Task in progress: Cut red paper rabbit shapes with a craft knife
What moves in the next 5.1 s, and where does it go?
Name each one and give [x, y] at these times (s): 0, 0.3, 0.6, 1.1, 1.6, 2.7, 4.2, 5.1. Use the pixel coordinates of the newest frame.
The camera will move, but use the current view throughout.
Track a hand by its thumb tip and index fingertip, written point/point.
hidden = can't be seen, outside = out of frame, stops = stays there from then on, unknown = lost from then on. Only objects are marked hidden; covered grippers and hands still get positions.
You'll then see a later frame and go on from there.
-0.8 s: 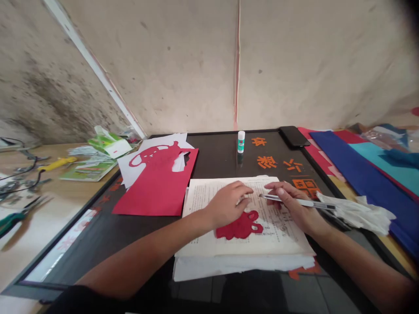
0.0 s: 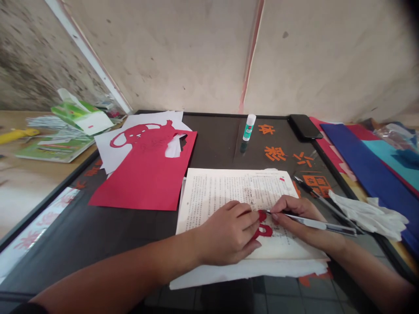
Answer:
small red paper rabbit cutout: [261, 225] [261, 226] [261, 226] [260, 226] [261, 226] [251, 229] [266, 232] [267, 230]
silver craft knife: [312, 223] [310, 224] [310, 226] [311, 224] [310, 228] outside [308, 230] [311, 223]
left hand: [262, 245]/[261, 224] [262, 244]/[261, 225] [262, 245]/[262, 225] [262, 242]/[261, 226] [261, 242]/[261, 227] [250, 222]/[251, 218] [276, 200]/[279, 209] [273, 197]/[275, 208]
right hand: [272, 213]/[273, 219] [272, 214]/[272, 221] [273, 215]/[272, 223] [273, 215]/[273, 221] [273, 216]/[272, 224] [326, 195]/[320, 186] [288, 207]/[293, 214] [292, 205]/[301, 209]

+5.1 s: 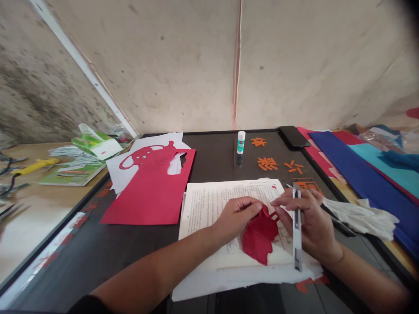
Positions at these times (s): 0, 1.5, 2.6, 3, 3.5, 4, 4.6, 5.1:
silver craft knife: [297, 226] [294, 210] [296, 215] [296, 213] [296, 215] [296, 215] [291, 221] [302, 215]
left hand: [263, 204]/[266, 215] [264, 244]/[258, 226] [259, 244]/[259, 222] [260, 245]/[259, 223] [259, 243]/[258, 224] [256, 244]/[259, 222] [259, 245]/[264, 232] [265, 215]/[265, 214]
right hand: [280, 210]/[287, 213] [267, 209]/[261, 208] [268, 210]/[261, 209] [268, 210]/[262, 209] [268, 210]/[261, 210] [269, 211]/[263, 211] [265, 210]/[265, 207] [270, 208]/[275, 203]

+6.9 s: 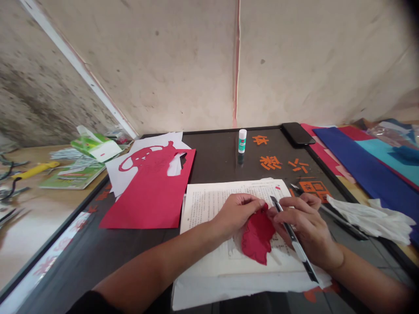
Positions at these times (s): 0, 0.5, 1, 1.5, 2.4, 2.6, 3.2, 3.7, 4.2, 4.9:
small red paper rabbit cutout: [258, 234] [262, 220] [262, 219] [261, 218] [245, 209] stops
silver craft knife: [294, 239] [371, 224] [338, 215] [312, 207] [303, 210] [297, 211] [298, 210] [297, 211] [298, 213] [300, 213]
left hand: [265, 202]/[267, 209] [257, 192]/[257, 196] [252, 189]/[255, 194] [268, 221]/[263, 193] [264, 254]/[259, 222] [262, 252]/[259, 221] stops
right hand: [279, 215]/[280, 225] [307, 203]/[319, 198] unknown

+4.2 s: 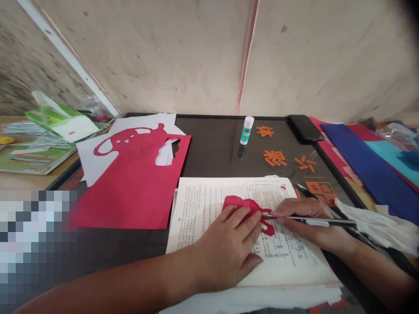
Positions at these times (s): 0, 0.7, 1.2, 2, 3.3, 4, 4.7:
small red paper rabbit cutout: [247, 208] [246, 208] [246, 207] [247, 209] [262, 230] [263, 236] [265, 236]
silver craft knife: [312, 221] [313, 221] [312, 222] [313, 226] [325, 224] [314, 230] [314, 237]
left hand: [263, 261]/[262, 224] [264, 260]/[262, 224] [264, 260]/[262, 224] [262, 261]/[262, 223] [276, 305]/[266, 238] [276, 297]/[265, 234] [278, 296]/[266, 233]
right hand: [278, 221]/[270, 219] [282, 221]/[275, 222] [280, 222]/[272, 220] [279, 225]/[270, 224] [285, 213]/[280, 211] [273, 219]/[267, 218] [276, 222]/[267, 225]

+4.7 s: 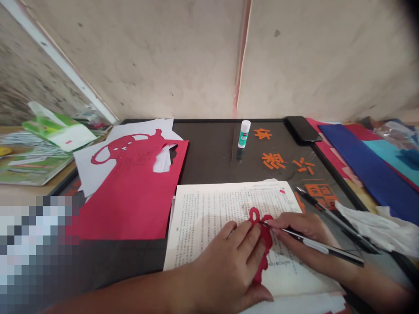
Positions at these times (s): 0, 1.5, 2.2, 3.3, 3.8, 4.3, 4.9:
small red paper rabbit cutout: [263, 242] [254, 251] [269, 229] [269, 231] [263, 240] [265, 238] [265, 234]
silver craft knife: [313, 243] [308, 239] [330, 227] [335, 223] [349, 209] [319, 223] [318, 226]
left hand: [278, 306]/[264, 240] [264, 221]/[259, 198] [287, 216]/[279, 214] [282, 212]/[276, 218] [270, 236]/[274, 229] [271, 268]/[269, 240] [269, 266]/[267, 240]
right hand: [274, 228]/[265, 232] [273, 218]/[279, 219] [288, 210]/[298, 205] [288, 215]/[298, 206] [315, 194]/[299, 190] [289, 233]/[279, 227] [289, 235]/[279, 233]

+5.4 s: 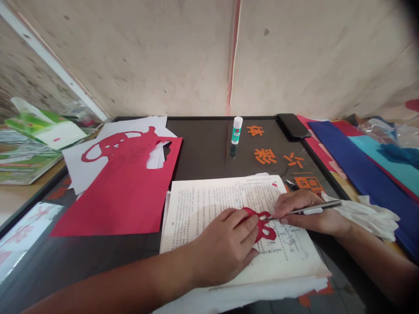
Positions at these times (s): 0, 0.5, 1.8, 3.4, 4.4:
small red paper rabbit cutout: [258, 224] [258, 225] [257, 223] [252, 223] [240, 213]
silver craft knife: [306, 210] [306, 212] [308, 213] [296, 220] hidden
left hand: [261, 253]/[260, 230] [261, 252]/[259, 229] [260, 252]/[265, 227] [255, 232]/[251, 203] [247, 212]/[243, 194]
right hand: [280, 221]/[272, 219] [279, 222]/[271, 222] [283, 225]/[274, 226] [271, 221]/[271, 210] unknown

